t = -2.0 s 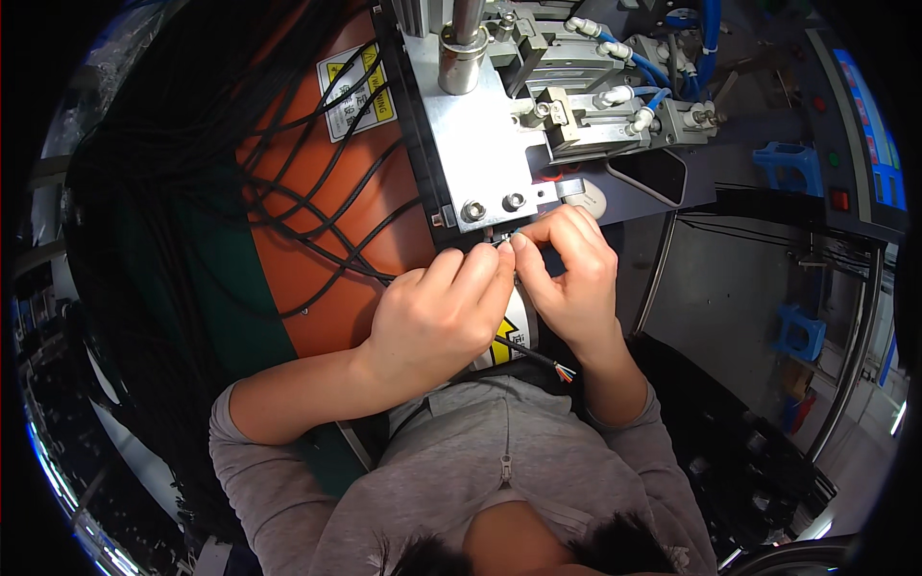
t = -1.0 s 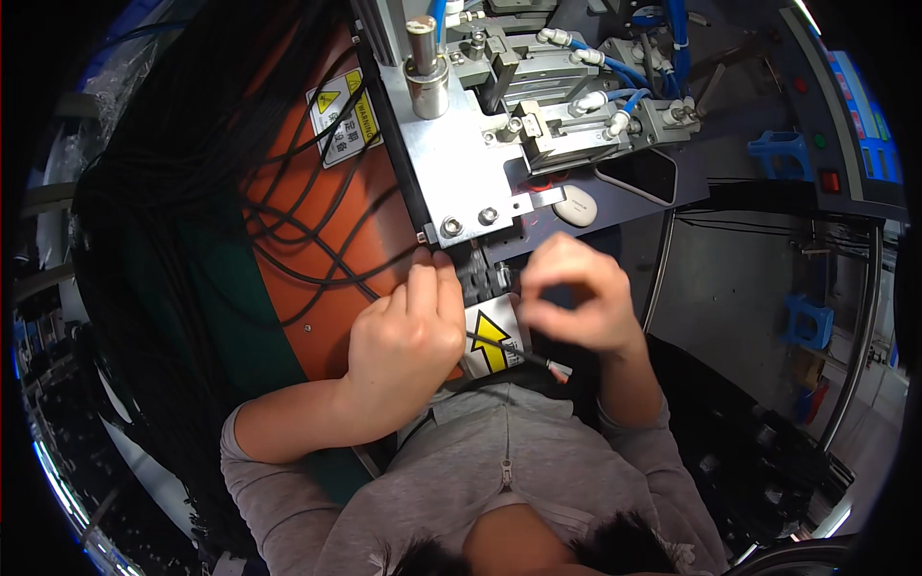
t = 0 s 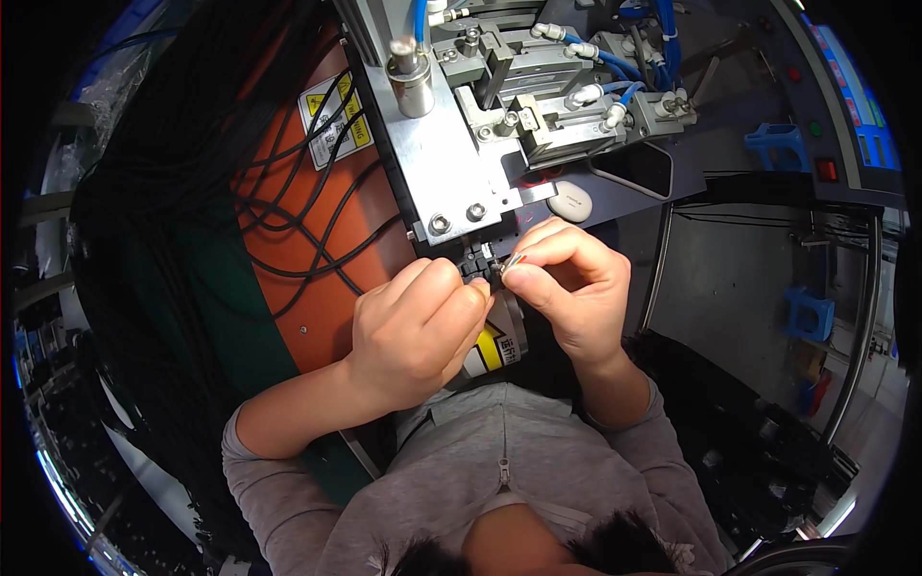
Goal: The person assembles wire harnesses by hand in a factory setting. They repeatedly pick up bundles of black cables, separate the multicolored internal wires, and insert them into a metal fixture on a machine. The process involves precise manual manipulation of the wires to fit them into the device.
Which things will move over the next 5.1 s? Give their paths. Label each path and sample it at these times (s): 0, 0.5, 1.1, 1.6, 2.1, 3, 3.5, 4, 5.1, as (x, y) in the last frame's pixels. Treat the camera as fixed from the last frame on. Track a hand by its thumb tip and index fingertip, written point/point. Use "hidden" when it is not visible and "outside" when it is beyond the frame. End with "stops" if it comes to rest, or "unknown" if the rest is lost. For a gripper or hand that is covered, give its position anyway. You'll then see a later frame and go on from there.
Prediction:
bunch of black cables with colored wire ends: hidden hidden hidden hidden hidden (182, 310) (187, 325) (194, 314) (288, 300)
black cable with colored wire ends: (346, 281) (332, 290) (335, 294) (336, 306) (339, 306) (350, 279) (350, 279) (350, 279) hidden
left hand: (476, 297)/(474, 295) (465, 283)/(467, 278) (465, 300)/(485, 275) (465, 292)/(489, 260) (469, 280)/(476, 260) (250, 264)/(204, 220) (190, 301)/(175, 293) (197, 274)/(185, 263) (425, 311)/(439, 284)
right hand: (499, 280)/(512, 263) (508, 266)/(518, 268) (521, 284)/(518, 275) (506, 246)/(511, 243) (506, 245)/(506, 250) (495, 280)/(497, 284) (390, 374)/(393, 377) (393, 358)/(394, 358) (504, 286)/(487, 262)

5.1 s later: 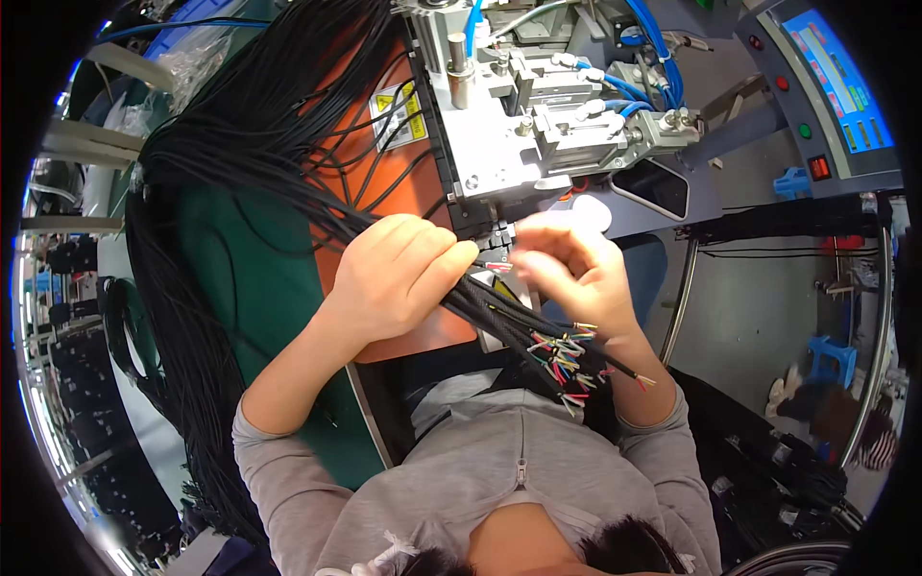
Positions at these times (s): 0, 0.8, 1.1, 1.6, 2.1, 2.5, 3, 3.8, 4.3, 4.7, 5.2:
bunch of black cables with colored wire ends: (346, 225) (378, 209) (370, 216) (377, 227) (385, 235) (387, 240) (382, 231) (367, 238) (366, 227) (365, 237) (367, 235)
left hand: (454, 272)/(469, 242) (488, 260)/(497, 234) (490, 260)/(488, 240) (484, 261)/(495, 240) (487, 265)/(514, 242) (494, 261)/(516, 236) (497, 259)/(509, 237) (464, 263)/(469, 248) (483, 270)/(494, 247) (494, 290)/(506, 250) (506, 278)/(499, 262)
right hand: (524, 257)/(511, 237) (508, 273)/(533, 247) (491, 254)/(511, 228) (507, 249)/(527, 243) (527, 248)/(533, 240) (526, 232)/(534, 235) (528, 233)/(535, 239) (553, 220)/(562, 215) (561, 260)/(564, 229) (525, 253)/(549, 226) (515, 246)/(526, 231)

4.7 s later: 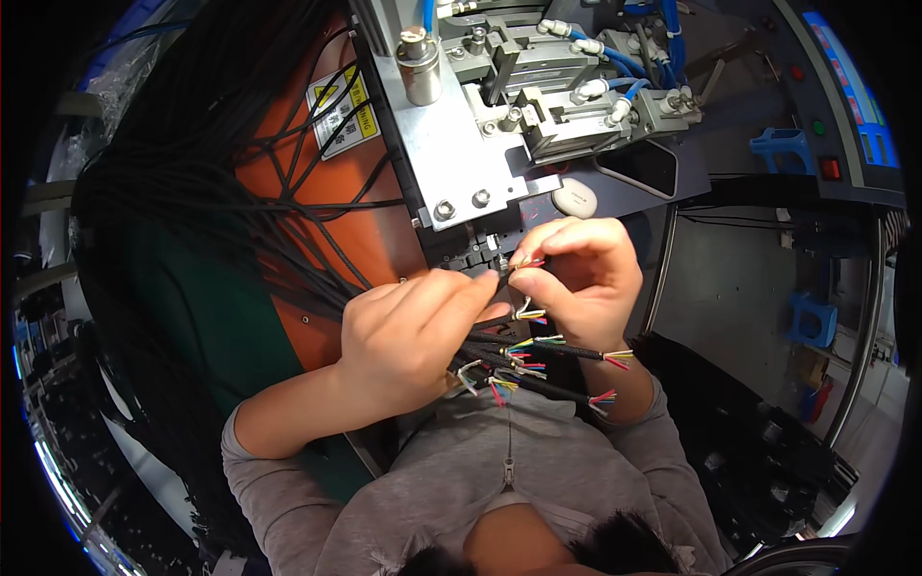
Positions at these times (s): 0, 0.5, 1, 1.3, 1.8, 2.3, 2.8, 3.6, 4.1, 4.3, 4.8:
bunch of black cables with colored wire ends: (317, 285) (319, 282) (326, 289) (330, 293) (329, 297) (332, 295) (331, 296) (328, 294) (329, 294) (330, 297) (329, 304)
left hand: (476, 318)/(487, 275) (489, 304)/(480, 290) (466, 293)/(476, 281) (474, 306)/(504, 269) (465, 299)/(502, 273) (468, 296)/(503, 270) (460, 296)/(510, 276) (466, 289)/(493, 253) (469, 294)/(502, 267) (465, 288)/(500, 261) (447, 279)/(487, 249)
right hand: (510, 276)/(539, 244) (497, 268)/(509, 248) (513, 265)/(530, 258) (526, 266)/(528, 258) (513, 261)/(526, 255) (509, 249)/(523, 248) (513, 259)/(522, 258) (515, 251)/(517, 236) (522, 274)/(525, 269) (514, 248)/(515, 236) (508, 236)/(515, 238)

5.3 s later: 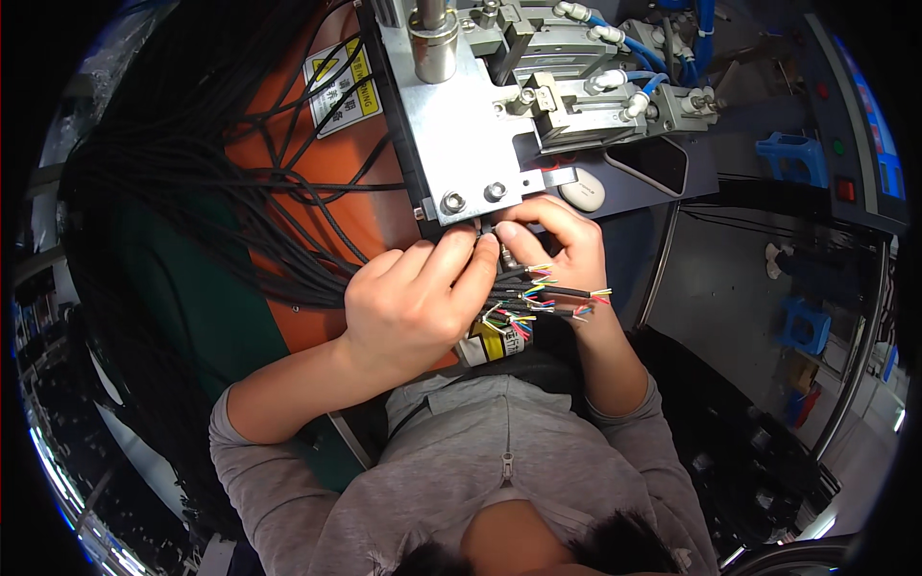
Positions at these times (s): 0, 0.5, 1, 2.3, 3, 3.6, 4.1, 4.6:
left hand: (462, 270)/(483, 238) (438, 268)/(440, 251) (478, 303)/(495, 267) (492, 293)/(482, 271) (472, 274)/(467, 265) (470, 288)/(495, 255) (468, 274)/(490, 243) (467, 268)/(492, 233)
right hand: (502, 225)/(510, 220) (519, 230)/(522, 214) (521, 285)/(526, 266) (490, 259)/(503, 239) (482, 259)/(507, 252) (526, 248)/(532, 240) (513, 232)/(522, 234) (502, 229)/(510, 214)

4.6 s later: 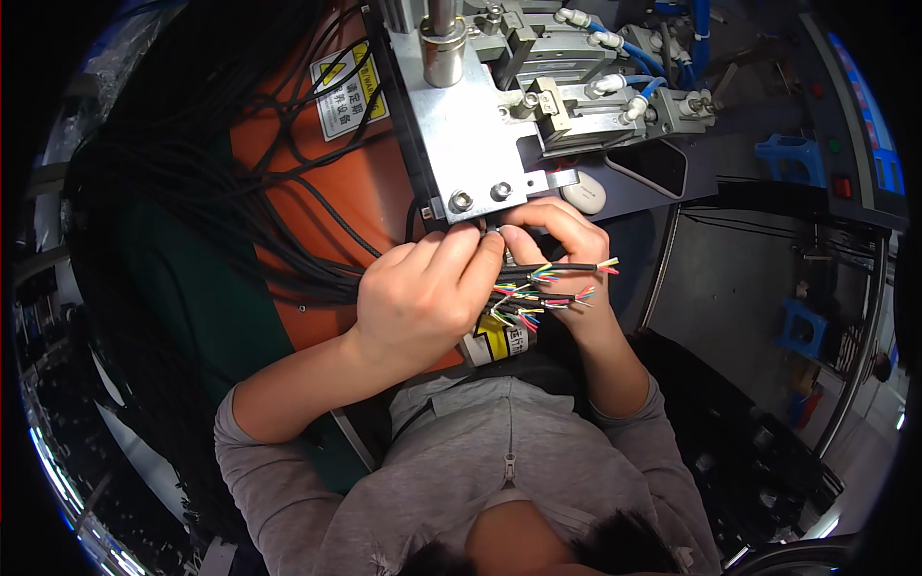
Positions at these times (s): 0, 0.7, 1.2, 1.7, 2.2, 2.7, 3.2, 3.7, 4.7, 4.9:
bunch of black cables with colored wire ends: (326, 279) (318, 281) (307, 273) (312, 276) (318, 278) (328, 290) (328, 301) (319, 288) (321, 271) (315, 272)
left hand: (471, 269)/(496, 234) (451, 275)/(467, 252) (493, 284)/(499, 244) (495, 288)/(490, 269) (485, 284)/(482, 276) (485, 286)/(505, 258) (469, 279)/(488, 243) (464, 261)/(466, 252) (494, 285)/(495, 251) (490, 276)/(485, 259)
right hand: (505, 230)/(513, 216) (509, 231)/(519, 222) (579, 248)/(587, 230) (505, 268)/(524, 229) (508, 270)/(519, 256) (531, 255)/(531, 246) (516, 234)/(522, 236) (505, 221)/(512, 227) (515, 275)/(536, 248) (501, 274)/(507, 260)

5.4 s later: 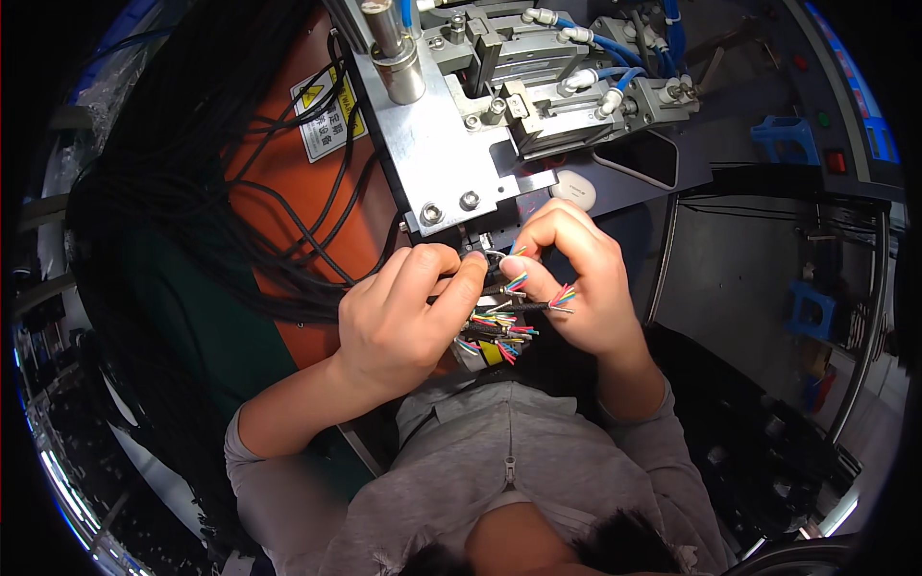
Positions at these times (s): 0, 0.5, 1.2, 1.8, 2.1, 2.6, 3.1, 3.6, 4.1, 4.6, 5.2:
left hand: (459, 285)/(475, 256) (449, 281)/(486, 245) (458, 273)/(470, 247) (470, 290)/(485, 249) (486, 302)/(485, 267) (482, 291)/(471, 262) (479, 291)/(468, 276) (472, 303)/(487, 281) (481, 310)/(484, 279) (460, 290)/(486, 251) (459, 283)/(481, 250)
right hand: (501, 267)/(523, 255) (501, 237)/(508, 238) (489, 232)/(498, 234) (502, 323)/(498, 298) (513, 293)/(502, 273) (487, 262)/(498, 249) (498, 281)/(500, 259) (514, 288)/(518, 271) (508, 291)/(507, 273) (511, 244)/(521, 240) (505, 236)/(512, 237)

